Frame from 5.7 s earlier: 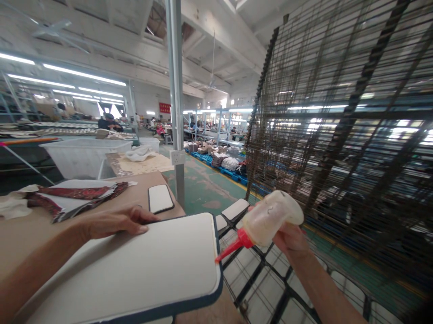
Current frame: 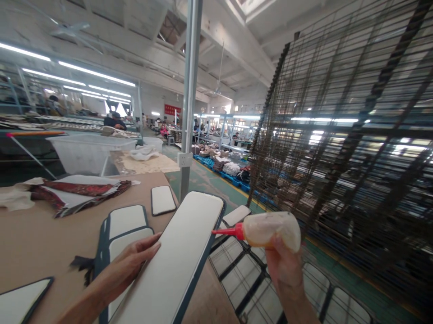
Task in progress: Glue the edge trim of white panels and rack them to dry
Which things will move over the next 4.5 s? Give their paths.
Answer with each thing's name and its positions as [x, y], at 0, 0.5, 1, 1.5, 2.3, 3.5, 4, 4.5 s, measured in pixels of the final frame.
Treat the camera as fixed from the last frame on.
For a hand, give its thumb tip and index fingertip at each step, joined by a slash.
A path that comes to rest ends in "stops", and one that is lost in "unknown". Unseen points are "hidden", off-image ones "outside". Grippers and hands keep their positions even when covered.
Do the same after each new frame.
glue squeeze bottle with red nozzle: [267, 230] [260, 233] [257, 239] [256, 245] [246, 261] [247, 221] [241, 213] [214, 246]
white panel with dark trim: [176, 261] [172, 263] [171, 264] [172, 260] [175, 241] [191, 249] [190, 252] [177, 253]
left hand: [166, 246]/[173, 235] [168, 240]/[174, 230] [172, 232]/[175, 224] [177, 221]/[180, 216] [176, 213]/[176, 210] [186, 230]/[182, 213] [182, 233]/[181, 216] [173, 236]/[173, 218]
right hand: [275, 231]/[279, 219] [268, 233]/[270, 222] [266, 240]/[265, 227] [266, 247]/[264, 233] [256, 266]/[254, 244] [252, 223]/[257, 213] [246, 208]/[251, 204] [219, 244]/[227, 229]

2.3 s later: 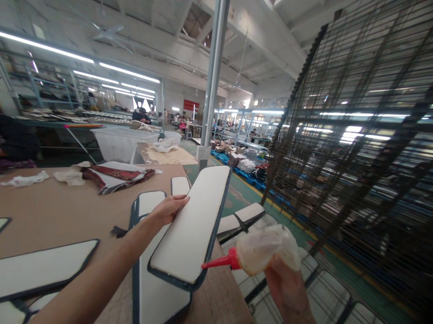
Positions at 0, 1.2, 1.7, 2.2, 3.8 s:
glue squeeze bottle with red nozzle: [262, 249] [264, 214] [259, 207] [231, 232] [273, 236]
white panel with dark trim: [194, 223] [208, 232] [207, 235] [196, 234] [212, 247]
left hand: [196, 199]/[196, 197] [205, 215]/[200, 200] [202, 217]/[199, 203] [193, 219]/[192, 204] [202, 231]/[205, 218]
right hand: [272, 255]/[271, 235] [270, 216]/[274, 208] [264, 202]/[268, 199] [236, 231]/[244, 219] [273, 248]/[282, 237]

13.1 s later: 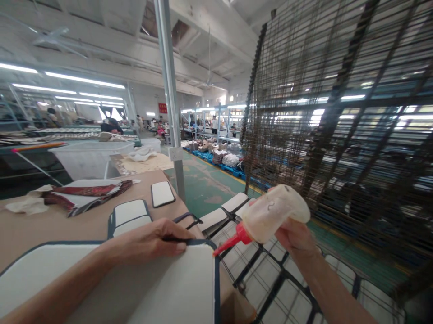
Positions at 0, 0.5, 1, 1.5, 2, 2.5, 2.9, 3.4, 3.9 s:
glue squeeze bottle with red nozzle: [271, 215] [257, 215] [254, 221] [252, 223] [256, 221] [250, 214] [245, 212] [233, 211] [223, 211]
white panel with dark trim: [126, 292] [124, 295] [125, 291] [126, 287] [133, 274] [145, 261] [147, 258] [155, 256] [152, 261]
right hand: [280, 216]/[270, 188] [263, 216]/[258, 191] [255, 217]/[250, 196] [253, 216]/[246, 190] [260, 222]/[259, 197] [255, 214]/[260, 200] [249, 211]/[254, 198] [238, 211]/[243, 199] [228, 208]/[230, 199]

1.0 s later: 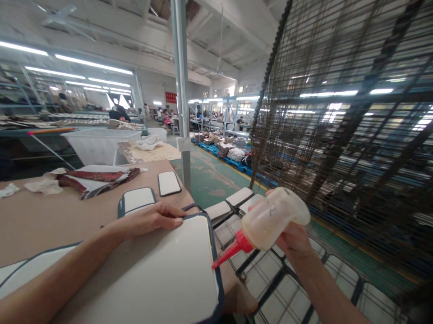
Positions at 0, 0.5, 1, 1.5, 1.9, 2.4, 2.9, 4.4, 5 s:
glue squeeze bottle with red nozzle: [272, 221] [270, 223] [272, 220] [266, 212] [261, 210] [247, 207] [236, 206] [230, 221] [233, 227]
white panel with dark trim: [139, 279] [139, 275] [145, 262] [155, 250] [157, 247] [164, 245] [161, 249] [154, 256] [157, 246]
left hand: [188, 224]/[195, 230] [182, 219]/[191, 222] [172, 211]/[181, 212] [171, 207]/[177, 204] [169, 207]/[174, 203] [166, 205]/[170, 204] [163, 204]/[166, 205] [161, 195]/[165, 195] [159, 190]/[162, 191]
right hand: [275, 217]/[268, 193] [274, 216]/[263, 186] [278, 222]/[276, 195] [273, 213]/[278, 199] [266, 209]/[271, 195] [253, 208]/[257, 195] [242, 204]/[244, 195] [237, 220]/[235, 206] [238, 229]/[238, 206]

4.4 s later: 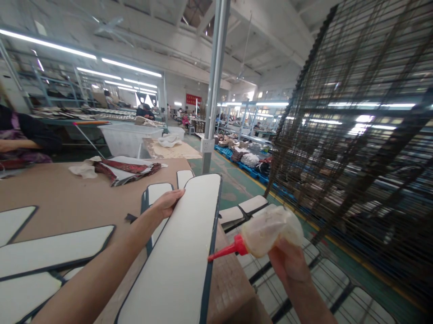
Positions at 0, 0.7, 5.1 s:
glue squeeze bottle with red nozzle: [267, 231] [270, 239] [308, 201]
white panel with dark trim: [179, 252] [181, 243] [204, 234]
left hand: [188, 194]/[192, 193] [187, 189]/[189, 190] [206, 210]/[210, 211]
right hand: [278, 232]/[272, 217] [278, 242]/[274, 217] [321, 201]/[313, 189]

